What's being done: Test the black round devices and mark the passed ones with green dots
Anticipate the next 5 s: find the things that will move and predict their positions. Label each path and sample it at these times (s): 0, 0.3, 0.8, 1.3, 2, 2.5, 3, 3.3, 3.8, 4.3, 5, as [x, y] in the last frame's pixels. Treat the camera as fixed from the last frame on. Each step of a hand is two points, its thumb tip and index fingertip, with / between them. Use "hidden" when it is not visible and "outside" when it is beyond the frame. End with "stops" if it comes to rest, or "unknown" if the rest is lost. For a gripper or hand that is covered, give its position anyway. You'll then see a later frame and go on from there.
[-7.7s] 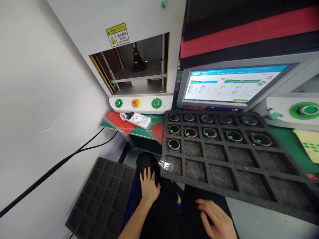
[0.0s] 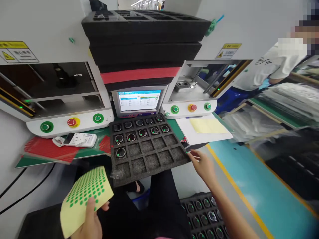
yellow sheet of green dot stickers: [86, 196] [88, 189] [88, 185] [88, 185] [71, 208] [79, 199] [85, 197] [86, 197] [96, 194] [101, 198] [108, 224]
green dot sticker: hidden hidden [187, 153] [191, 151] [141, 126] [117, 132] [114, 135] stops
left hand: [95, 194]/[90, 199] [100, 178]/[92, 188] [98, 178]/[91, 185] [99, 177]/[92, 185] [79, 200]/[79, 208] [86, 194]/[87, 205] [87, 191]/[95, 197] [94, 193]/[99, 192] [109, 193]/[118, 191] [110, 199]/[121, 191] [117, 227]/outside
right hand: [188, 151]/[188, 153] [185, 152]/[186, 154] [185, 150]/[188, 156] [195, 151]/[194, 153] [138, 126]/[140, 130] [116, 131]/[119, 132] [114, 128]/[116, 130] [100, 194]/[97, 194] [111, 192]/[107, 194] [115, 197]/[112, 198] [113, 224]/[99, 199]

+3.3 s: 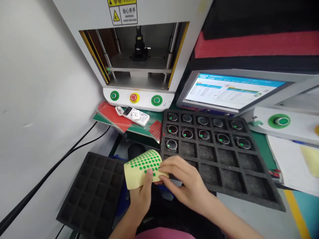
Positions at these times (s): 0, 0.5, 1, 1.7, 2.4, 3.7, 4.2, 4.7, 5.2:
yellow sheet of green dot stickers: [144, 168] [153, 171] [158, 178] [171, 213] [180, 192] [179, 190] [172, 226] [173, 227] [173, 230]
left hand: [151, 169]/[150, 168] [167, 179]/[171, 180] [168, 186]/[174, 181] [181, 224]/outside [174, 191]/[180, 199] [178, 202]/[189, 200] [183, 203]/[179, 226] [184, 204]/[166, 220] [185, 205]/[164, 218]
right hand: [162, 176]/[159, 175] [173, 181]/[169, 181] [179, 190]/[174, 189] [176, 217]/[165, 184] [192, 184]/[195, 184] [189, 203]/[183, 201] [204, 220]/[184, 210] [198, 213]/[185, 208] [195, 214]/[187, 210]

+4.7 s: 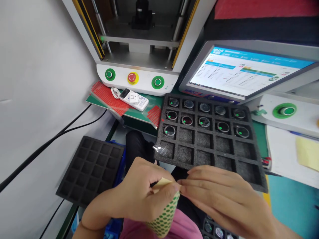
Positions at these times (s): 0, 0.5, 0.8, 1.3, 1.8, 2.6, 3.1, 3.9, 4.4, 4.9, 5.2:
yellow sheet of green dot stickers: [165, 210] [165, 212] [165, 212] [164, 175] [170, 173] [176, 179] [171, 180] [167, 168] [176, 178] [175, 188] [172, 192]
green dot sticker: hidden hidden hidden [204, 112] [188, 104] stops
left hand: [178, 188]/[157, 202] [179, 189]/[156, 201] [180, 187]/[160, 203] [160, 159]/[160, 175] [165, 160]/[167, 173] [178, 168]/[190, 173] [173, 168]/[183, 182] [162, 158]/[171, 161] [173, 166]/[169, 187] [168, 174]/[183, 171] [168, 175]/[181, 176]
right hand: [193, 197]/[179, 192] [189, 197]/[180, 193] [188, 192]/[182, 192] [202, 114]/[202, 116] [187, 103]/[187, 105] [192, 177]/[184, 177] [195, 189]/[181, 183] [200, 105]/[201, 108] [199, 111]/[200, 112] [190, 181]/[183, 180] [189, 187]/[181, 184]

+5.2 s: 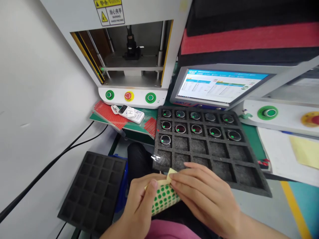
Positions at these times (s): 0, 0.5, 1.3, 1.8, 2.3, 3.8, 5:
yellow sheet of green dot stickers: [163, 195] [162, 194] [165, 176] [160, 175] [170, 175] [170, 183] [175, 172]
green dot sticker: hidden hidden [218, 133] [208, 115] [210, 117] stops
left hand: [158, 178]/[172, 180] [156, 174]/[168, 179] [156, 165]/[165, 167] [152, 161]/[155, 165] [162, 163]/[165, 179] [165, 171]/[164, 195] [168, 162]/[164, 181]
right hand: [177, 188]/[171, 186] [175, 188]/[170, 186] [219, 130]/[218, 133] [205, 114]/[206, 117] [193, 132]/[194, 135] [178, 181]/[174, 182] [222, 144]/[227, 153]

